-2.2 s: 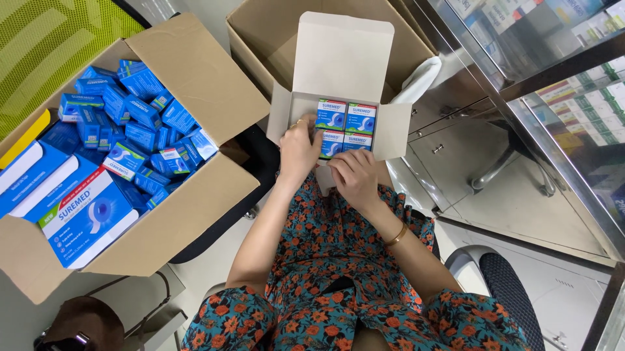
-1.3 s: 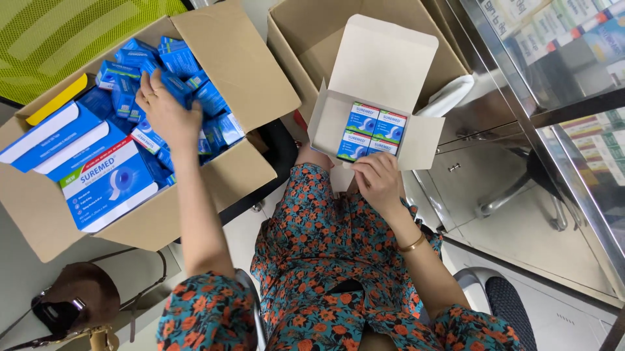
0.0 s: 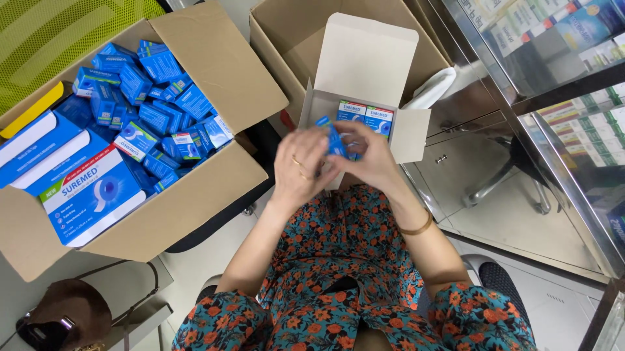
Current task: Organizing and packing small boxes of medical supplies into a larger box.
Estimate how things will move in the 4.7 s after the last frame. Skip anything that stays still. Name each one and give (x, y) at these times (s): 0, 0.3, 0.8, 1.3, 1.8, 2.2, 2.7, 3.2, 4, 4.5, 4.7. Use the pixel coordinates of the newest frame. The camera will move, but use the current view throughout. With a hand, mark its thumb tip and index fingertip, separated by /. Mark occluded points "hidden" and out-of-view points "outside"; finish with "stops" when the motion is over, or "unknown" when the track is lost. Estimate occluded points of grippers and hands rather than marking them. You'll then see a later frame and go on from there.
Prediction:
Suremed display carton with lid: (356, 132) (353, 128) (350, 127) (348, 126) (342, 126) (340, 125) (341, 126) (344, 125) (347, 129) (346, 130) (340, 128)
small blue tape box: (332, 140) (326, 116) (322, 112) stops
small blue tape box: (186, 146) (186, 146) (186, 146) (186, 146) (176, 145) (168, 144) (212, 119) (324, 138) (320, 139) stops
left hand: (339, 164)/(327, 140) (315, 129)/(283, 104) (301, 121)/(297, 125) (267, 112)/(264, 113) (204, 159)/(179, 120) (188, 163)/(175, 136) (217, 130)/(194, 106) (285, 130)/(272, 113) (309, 140)/(303, 126) (309, 141)/(296, 125) (257, 130)/(226, 115)
right hand: (330, 161)/(333, 124) (318, 135)/(328, 102) (316, 137)/(322, 131) (322, 137)/(324, 135) (327, 146)/(328, 142) (329, 145)/(329, 141) (321, 149)/(324, 117) (314, 159)/(322, 116) (316, 147)/(321, 135) (320, 163)/(325, 154) (322, 161)/(329, 153)

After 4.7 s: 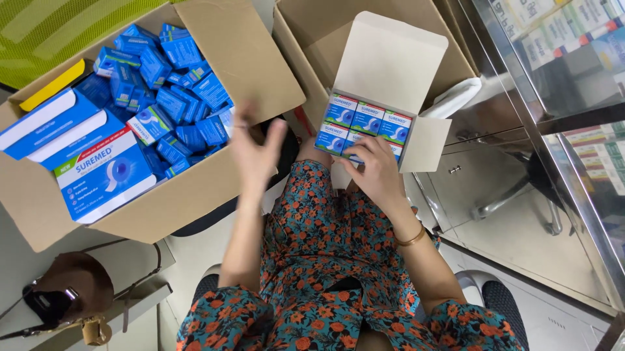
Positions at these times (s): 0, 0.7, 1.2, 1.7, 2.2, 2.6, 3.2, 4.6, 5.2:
Suremed display carton with lid: (365, 130) (363, 132) (382, 132) (377, 130) stops
small blue tape box: (150, 125) (157, 117) (378, 137) (401, 124) stops
small blue tape box: hidden hidden hidden hidden hidden (204, 73) (201, 69) (373, 131) (393, 149)
left hand: (280, 123)/(250, 105) (181, 125)/(135, 111) (367, 156)/(373, 126) (394, 140)/(404, 114) (399, 136)/(404, 115) (218, 82)/(205, 59) (205, 83)/(187, 70) (373, 150)/(368, 114) (388, 149)/(380, 130)
right hand: (342, 161)/(349, 153) (346, 161)/(350, 156) (409, 151)/(429, 138) (419, 150)/(417, 147) (420, 151)/(420, 149) (433, 150)/(435, 140) (435, 149)/(437, 141) (431, 150)/(437, 141) (428, 151)/(431, 145)

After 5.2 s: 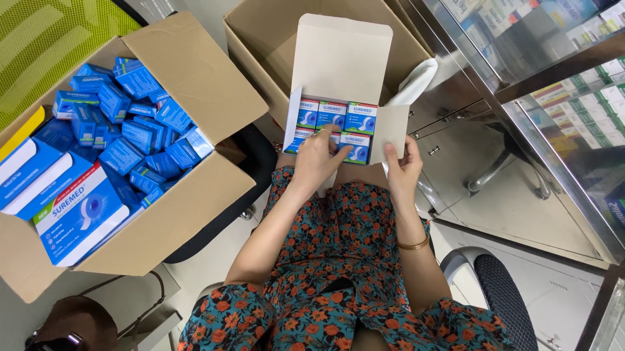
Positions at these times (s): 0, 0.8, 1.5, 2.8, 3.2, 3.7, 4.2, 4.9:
small blue tape box: (174, 116) (168, 111) (157, 105) (326, 119) stops
small blue tape box: (198, 142) (198, 142) (198, 142) (198, 142) (199, 143) (199, 143) (221, 148) (324, 129)
left hand: (349, 148)/(338, 131) (163, 113)/(148, 95) (157, 119)/(143, 104) (291, 132)/(282, 117) (206, 121)/(193, 111) (206, 155)/(169, 141) (225, 147)/(193, 122) (309, 145)/(285, 121)
right hand: (389, 144)/(392, 137) (389, 145)/(392, 137) (414, 146)/(437, 131) (326, 138)/(326, 110) (326, 137)/(330, 111) (322, 143)/(326, 120) (308, 157)/(311, 128) (319, 142)/(333, 112)

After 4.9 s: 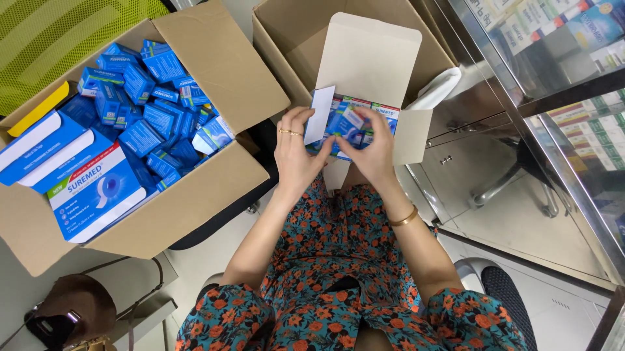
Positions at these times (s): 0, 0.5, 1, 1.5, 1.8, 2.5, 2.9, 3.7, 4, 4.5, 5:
small blue tape box: (346, 124) (346, 143) stops
small blue tape box: hidden hidden hidden (206, 121) (210, 124) (318, 116) (326, 109) stops
small blue tape box: hidden hidden hidden hidden hidden (213, 134) (213, 134) (213, 134) (213, 134) (207, 135) (222, 125)
left hand: (332, 137)/(312, 111) (306, 125)/(295, 107) (289, 120)/(281, 105) (216, 115)/(203, 103) (221, 134)/(200, 113) (305, 114)/(305, 102) (321, 129)/(317, 110) (285, 99)/(275, 88) (199, 118)/(185, 108) (217, 143)/(207, 124) (207, 137)/(209, 124)
right hand: (340, 136)/(358, 107) (324, 153)/(324, 122) (318, 163)/(325, 140) (318, 160)/(328, 130) (291, 176)/(293, 132) (300, 179)/(298, 149) (303, 180)/(302, 157) (302, 181)/(299, 153) (299, 182)/(296, 155) (299, 182)/(296, 156) (298, 177)/(300, 150)

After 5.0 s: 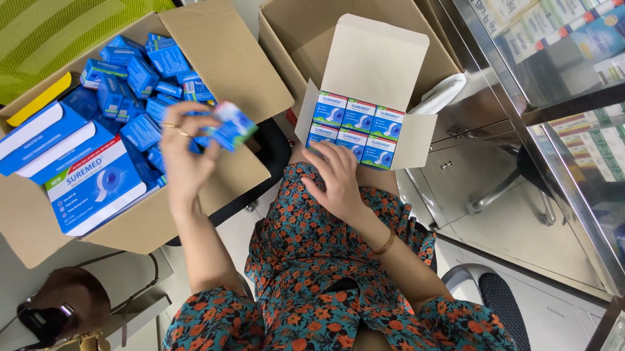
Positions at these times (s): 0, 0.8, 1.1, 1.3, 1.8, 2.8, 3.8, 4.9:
small blue tape box: (230, 126) (319, 141) (321, 140) (325, 138) (326, 138) hidden hidden hidden
left hand: (213, 136)/(215, 123) (288, 143)/(289, 129) (310, 141)/(306, 130) (315, 139)/(309, 130) (311, 138)/(308, 129) (311, 137)/(304, 137) (339, 166)/(343, 161) (347, 171)/(351, 167)
right hand: (303, 179)/(306, 152) (312, 163)/(318, 123) (316, 156)/(319, 128) (321, 154)/(329, 127) (339, 155)/(343, 141) (387, 121)/(426, 82) (368, 166)/(368, 138) (366, 164)/(363, 140)

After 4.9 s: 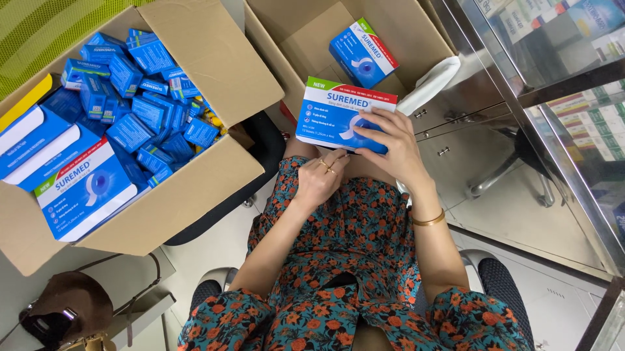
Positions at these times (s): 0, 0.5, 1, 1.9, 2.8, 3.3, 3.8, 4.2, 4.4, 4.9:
left hand: (341, 163)/(344, 159) (324, 155)/(324, 148) (330, 157)/(336, 146) (331, 160)/(336, 153) (324, 150)/(321, 146) (320, 152)/(318, 146) (309, 134)/(298, 122) stops
right hand: (358, 155)/(355, 131) (358, 156)/(353, 134) (360, 154)/(354, 134) (359, 154)/(355, 140) (361, 152)/(356, 139) (360, 153)/(355, 140) (362, 154)/(356, 141) (376, 157)/(380, 140) (376, 154)/(379, 141) (377, 149)/(379, 141)

